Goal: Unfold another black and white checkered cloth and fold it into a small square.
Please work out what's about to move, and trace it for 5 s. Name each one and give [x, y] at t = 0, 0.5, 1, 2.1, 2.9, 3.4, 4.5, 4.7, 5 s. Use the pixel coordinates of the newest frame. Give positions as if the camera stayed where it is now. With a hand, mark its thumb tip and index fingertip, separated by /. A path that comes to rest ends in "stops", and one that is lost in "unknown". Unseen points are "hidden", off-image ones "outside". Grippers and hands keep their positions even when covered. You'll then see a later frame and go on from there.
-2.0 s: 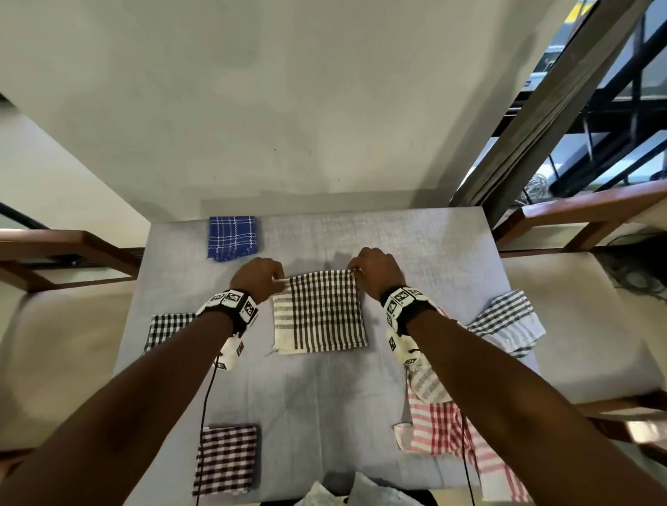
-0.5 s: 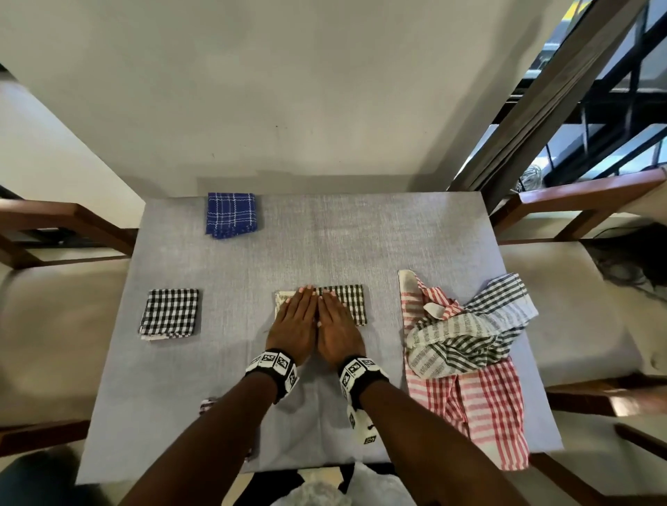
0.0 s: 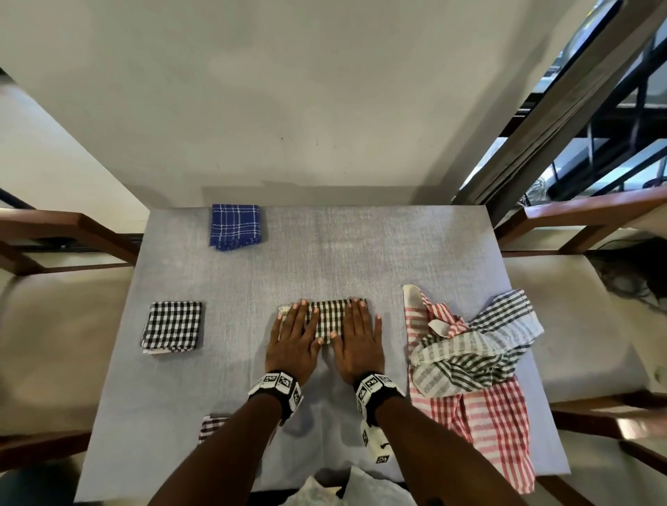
black and white checkered cloth: [324, 319] [324, 321] [326, 320] [327, 321] [329, 321] [336, 322] [324, 320] [322, 321] [300, 326]
left hand: [318, 339]/[311, 312] [320, 345]/[307, 319] [326, 343]/[320, 312] [313, 338]/[300, 315] [319, 336]/[310, 312] [333, 313]/[336, 311] [336, 314]/[338, 316] [313, 308]/[314, 312] [288, 318]/[294, 318]
right hand: [338, 333]/[350, 306] [331, 345]/[334, 312] [330, 348]/[333, 315] [347, 332]/[361, 305] [358, 325]/[370, 305] [359, 310]/[368, 305] [348, 304]/[348, 303] [336, 302]/[337, 300] [302, 306]/[303, 301]

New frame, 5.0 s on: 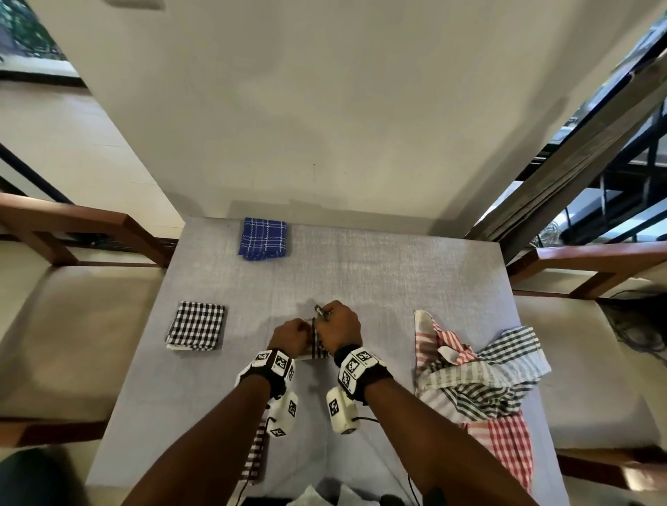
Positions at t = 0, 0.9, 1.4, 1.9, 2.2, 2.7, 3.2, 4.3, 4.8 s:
black and white checkered cloth: [315, 338] [305, 327] [303, 335] [306, 336] [301, 335] [302, 336] [300, 334] [338, 311] [411, 248]
left hand: [304, 330]/[309, 330] [283, 323]/[286, 318] [294, 351]/[299, 322] [298, 349]/[298, 324] [297, 351]/[297, 323] [298, 352]/[296, 323] [296, 352]/[296, 323] [333, 311]/[321, 315] [397, 251]/[394, 254]
right hand: [319, 319]/[321, 314] [298, 355]/[295, 342] [298, 355]/[307, 325] [320, 329]/[323, 305] [304, 345]/[308, 318] [305, 344]/[313, 317] [300, 345]/[309, 316] [343, 309]/[346, 307] [422, 252]/[422, 251]

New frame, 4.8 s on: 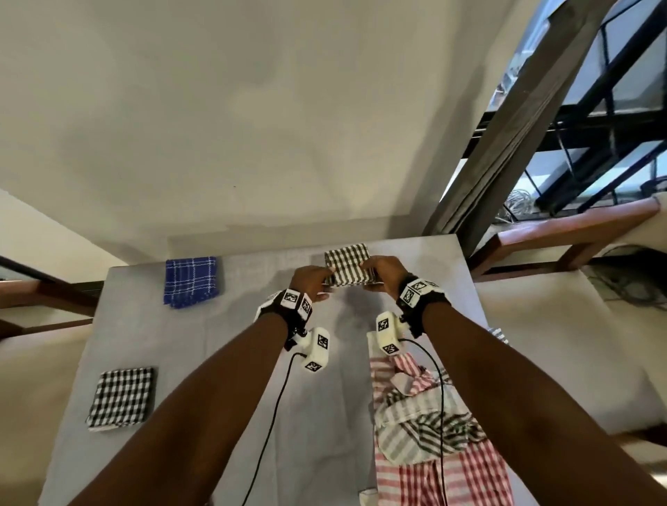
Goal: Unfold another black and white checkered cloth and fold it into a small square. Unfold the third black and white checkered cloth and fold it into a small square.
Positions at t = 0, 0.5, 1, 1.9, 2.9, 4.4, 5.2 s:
black and white checkered cloth: [427, 419] [427, 419] [427, 419] [450, 433] [368, 405] [238, 463] [257, 398]
left hand: [333, 271]/[331, 274] [338, 268]/[336, 270] [339, 276]/[328, 281] [406, 407]/[413, 372] [286, 329]/[281, 304] outside [179, 357]/[173, 356]
right hand: [360, 268]/[360, 266] [371, 263]/[374, 261] [387, 271]/[397, 262] [451, 400]/[458, 402] [456, 327]/[454, 317] [382, 490]/[363, 476] [348, 325]/[353, 328]

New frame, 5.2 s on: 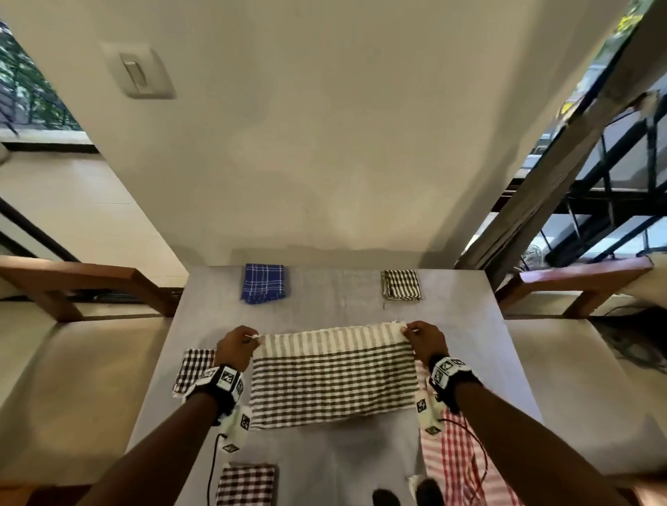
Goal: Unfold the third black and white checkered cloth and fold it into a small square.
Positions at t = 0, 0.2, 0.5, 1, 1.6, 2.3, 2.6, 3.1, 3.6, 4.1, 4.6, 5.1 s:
black and white checkered cloth: [333, 377] [329, 373] [329, 370] [331, 372] [329, 372] [329, 370] [331, 372] [330, 371] [330, 372] [323, 367] stops
left hand: [262, 340]/[257, 339] [261, 338]/[257, 338] [275, 349]/[267, 331] [320, 396]/[307, 366] [335, 412]/[326, 386] [312, 359]/[303, 335] [305, 367]/[294, 341] [325, 366]/[312, 346] [287, 367]/[269, 346] [288, 362]/[274, 339] [309, 379]/[294, 352] [355, 352]/[355, 338]
right hand: [403, 329]/[405, 333] [393, 323]/[396, 328] [389, 330]/[392, 322] [360, 396]/[367, 366] [357, 403]/[361, 373] [327, 369]/[328, 342] [361, 351]/[373, 328] [333, 366]/[337, 340] [373, 359]/[385, 335] [353, 361]/[364, 334] [367, 373]/[377, 345] [392, 383]/[410, 372]

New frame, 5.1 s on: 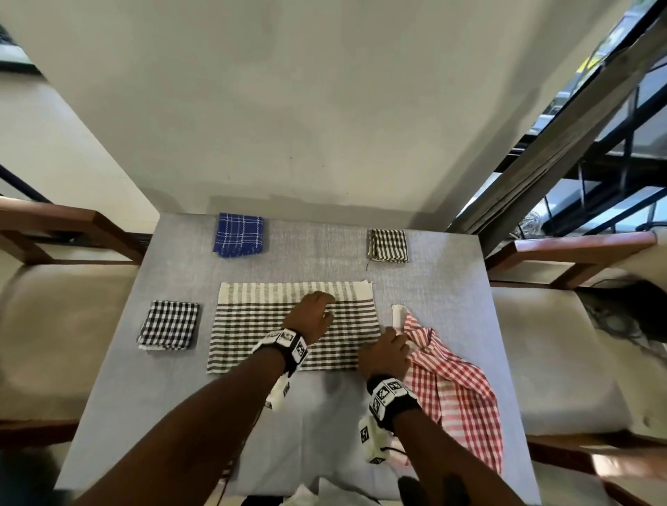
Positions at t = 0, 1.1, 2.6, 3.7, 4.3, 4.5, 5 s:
black and white checkered cloth: [295, 327] [317, 338] [278, 339] stops
left hand: [330, 313]/[332, 299] [369, 296]/[377, 288] [227, 307]/[234, 305] [272, 335]/[269, 306] [271, 333]/[266, 307] [272, 346]/[267, 323] [278, 354]/[276, 333]
right hand: [366, 345]/[386, 335] [391, 348]/[397, 354] [247, 378]/[250, 374] [298, 327]/[309, 297] [284, 332]/[289, 303] [281, 348]/[284, 321] [285, 348]/[289, 320]

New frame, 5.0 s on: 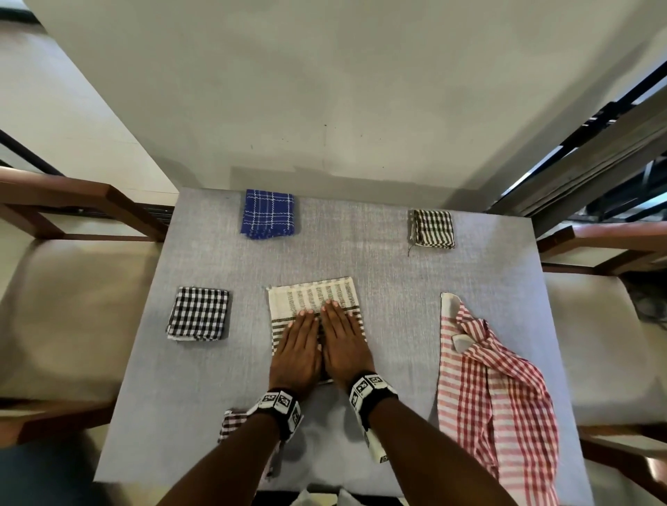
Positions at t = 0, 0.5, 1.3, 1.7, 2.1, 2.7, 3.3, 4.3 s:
black and white checkered cloth: [318, 331] [316, 332] [322, 335] [320, 343] [355, 331] [361, 335] [359, 350] [366, 347]
left hand: [318, 347]/[312, 324] [316, 333]/[303, 308] [319, 304]/[330, 275] [352, 291]/[366, 289] [325, 287]/[325, 282] [321, 305]/[322, 300] [311, 375]/[316, 364] [349, 364]/[341, 330]
right hand: [323, 340]/[326, 309] [325, 334]/[333, 303] [371, 331]/[377, 329] [367, 359]/[374, 355] [405, 296]/[401, 294] [412, 303]/[405, 299] [407, 380]/[402, 375] [390, 354]/[406, 327]

